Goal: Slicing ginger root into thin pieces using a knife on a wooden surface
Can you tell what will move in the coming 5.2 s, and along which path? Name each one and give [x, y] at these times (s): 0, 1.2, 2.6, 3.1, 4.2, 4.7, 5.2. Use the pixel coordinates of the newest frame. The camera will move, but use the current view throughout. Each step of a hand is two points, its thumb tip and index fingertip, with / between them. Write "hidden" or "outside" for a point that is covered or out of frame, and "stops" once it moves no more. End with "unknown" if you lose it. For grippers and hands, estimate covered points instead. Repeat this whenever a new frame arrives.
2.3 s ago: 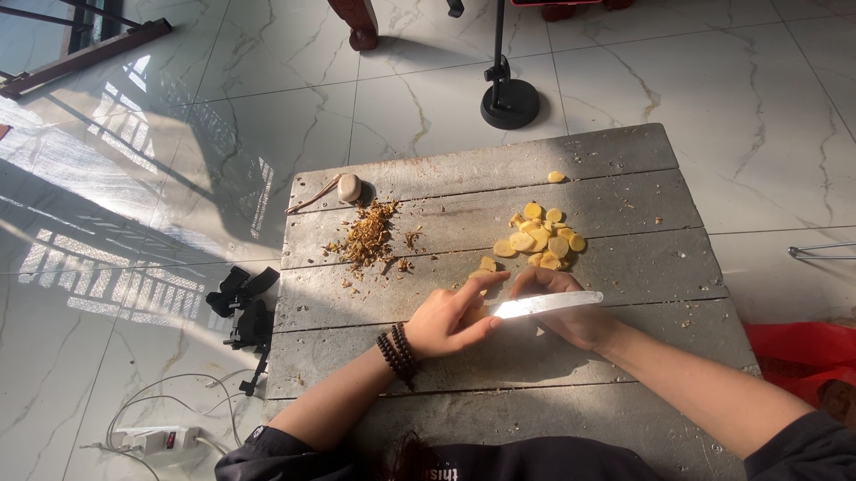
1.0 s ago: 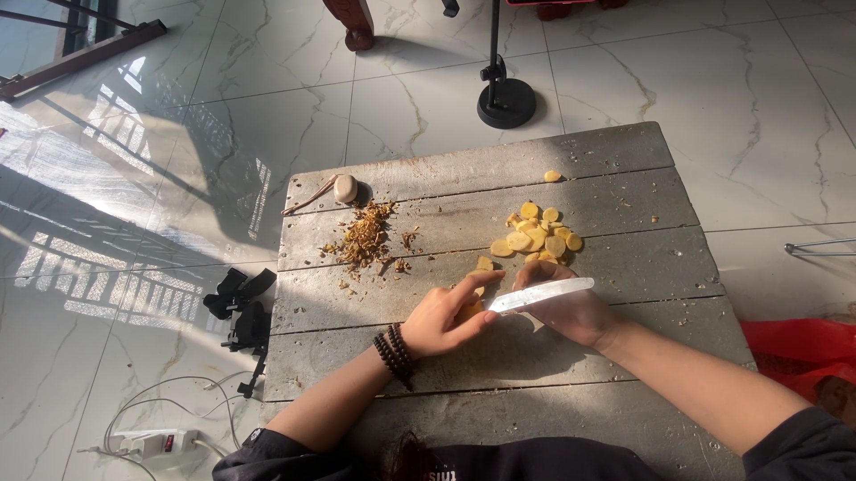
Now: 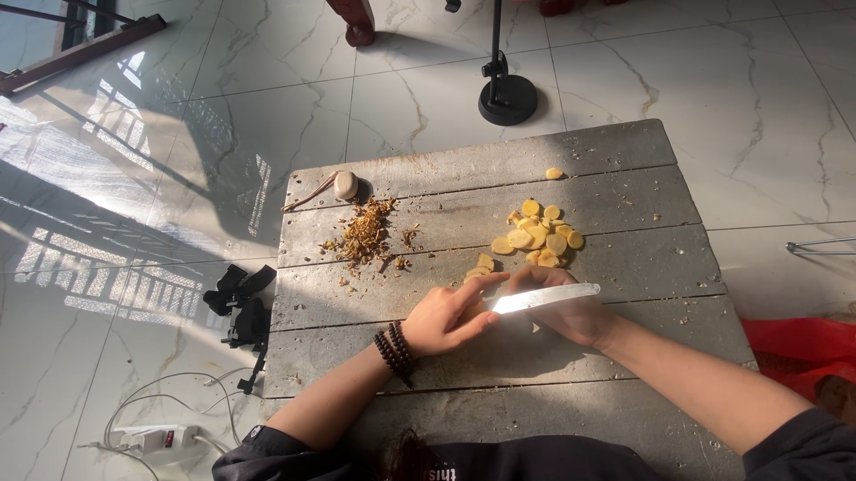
knife with yellow handle: [527, 299] [521, 298] [475, 257] [476, 256] [500, 263] [503, 311] [530, 305]
ginger slice: hidden [505, 287] [535, 288] [542, 279] hidden [541, 272] hidden
ginger slice: hidden hidden [478, 286] [478, 286] [491, 280] [503, 282] [516, 284]
left hand: [492, 319]/[503, 276] [494, 325]/[502, 276] [464, 285]/[458, 289] [466, 286]/[457, 291] [479, 298]/[478, 270] [491, 323]/[498, 290] [497, 322]/[505, 271]
right hand: [520, 311]/[508, 292] [516, 306]/[510, 276] [526, 295]/[528, 278] [535, 281]/[535, 272] [524, 283]/[517, 277] [508, 312]/[500, 291] [523, 277]/[513, 269]

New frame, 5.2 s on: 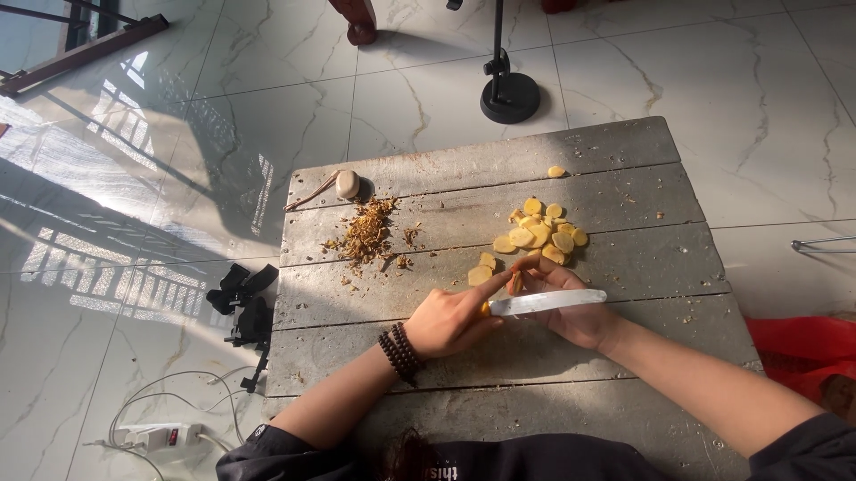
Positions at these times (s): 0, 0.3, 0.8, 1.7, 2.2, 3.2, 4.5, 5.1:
right hand: [525, 274]/[514, 267] [522, 282]/[510, 269] [524, 286]/[512, 274] [525, 304]/[511, 273] stops

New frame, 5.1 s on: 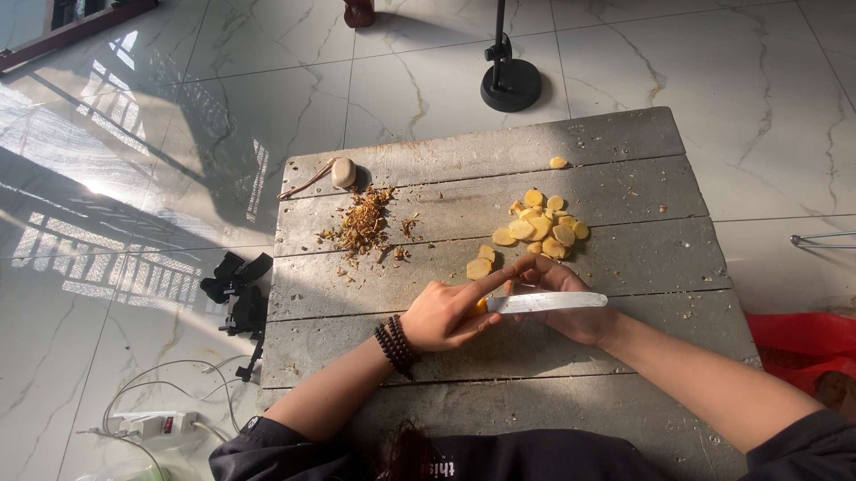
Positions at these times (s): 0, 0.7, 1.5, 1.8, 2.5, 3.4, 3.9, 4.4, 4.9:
knife with yellow handle: [531, 302] [529, 301] [527, 298] [527, 298] [518, 274] [531, 309] stops
left hand: [494, 318]/[509, 271] [492, 316]/[505, 268] [492, 315]/[504, 268] [493, 315]/[505, 269] [487, 300]/[498, 261] [495, 322]/[511, 273] stops
right hand: [526, 295]/[511, 272] [527, 285]/[517, 268] [529, 287]/[517, 269] [519, 300]/[507, 283] [526, 278]/[511, 262] [518, 290]/[510, 272] [520, 289]/[513, 273] [519, 299]/[515, 273] [521, 290]/[519, 271]

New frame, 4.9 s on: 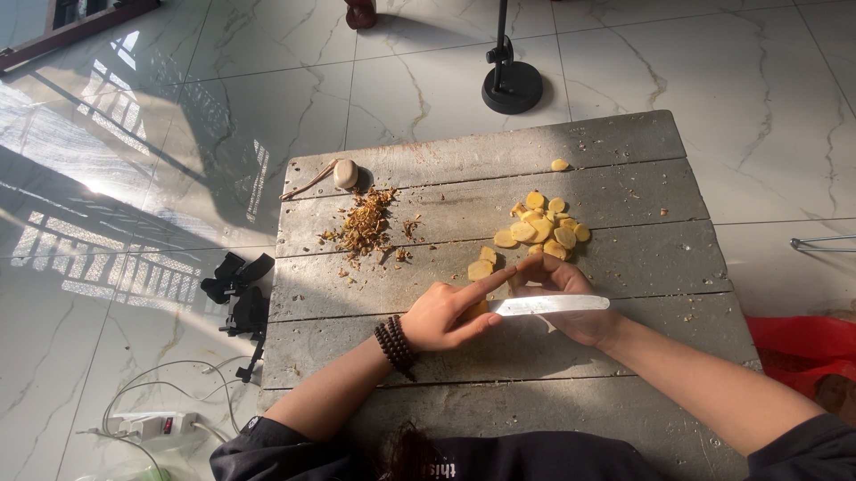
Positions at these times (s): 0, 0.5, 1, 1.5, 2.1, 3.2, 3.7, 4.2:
knife with yellow handle: [532, 305] [531, 298] [528, 298] [531, 295] [416, 201] [528, 293] stops
left hand: [495, 319]/[511, 271] [493, 314]/[511, 273] [492, 313]/[509, 267] [493, 314]/[512, 278] [410, 235]/[396, 200] [492, 309]/[504, 261] [492, 306]/[512, 267] [490, 310]/[511, 268]

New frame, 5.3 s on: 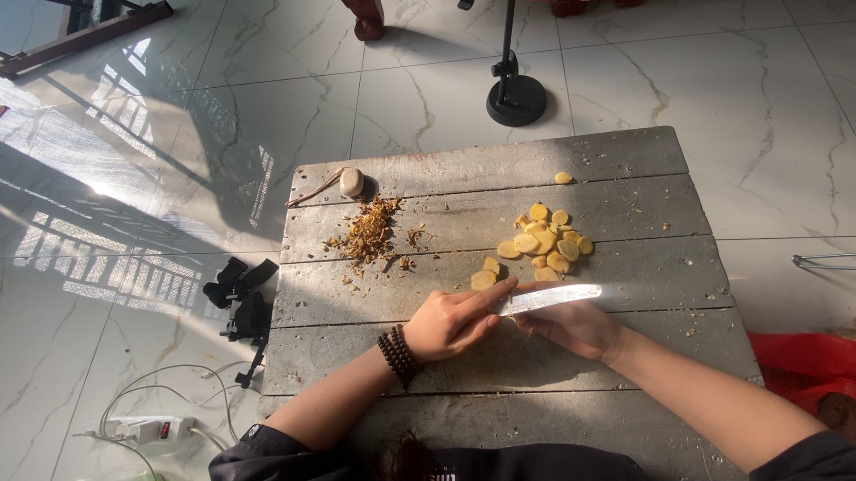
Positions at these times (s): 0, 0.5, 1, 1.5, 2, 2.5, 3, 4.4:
knife with yellow handle: [531, 301] [531, 302] [531, 296] [531, 307] [534, 305] [530, 299] [534, 306] [439, 227]
ginger slice: hidden hidden [512, 314] hidden hidden hidden hidden [517, 295]
left hand: [494, 316]/[516, 281] [494, 318]/[515, 278] [491, 316]/[516, 286] [493, 323]/[514, 285] [494, 321]/[517, 291] [495, 316]/[517, 287] [496, 319]/[519, 288] [430, 255]/[437, 223]

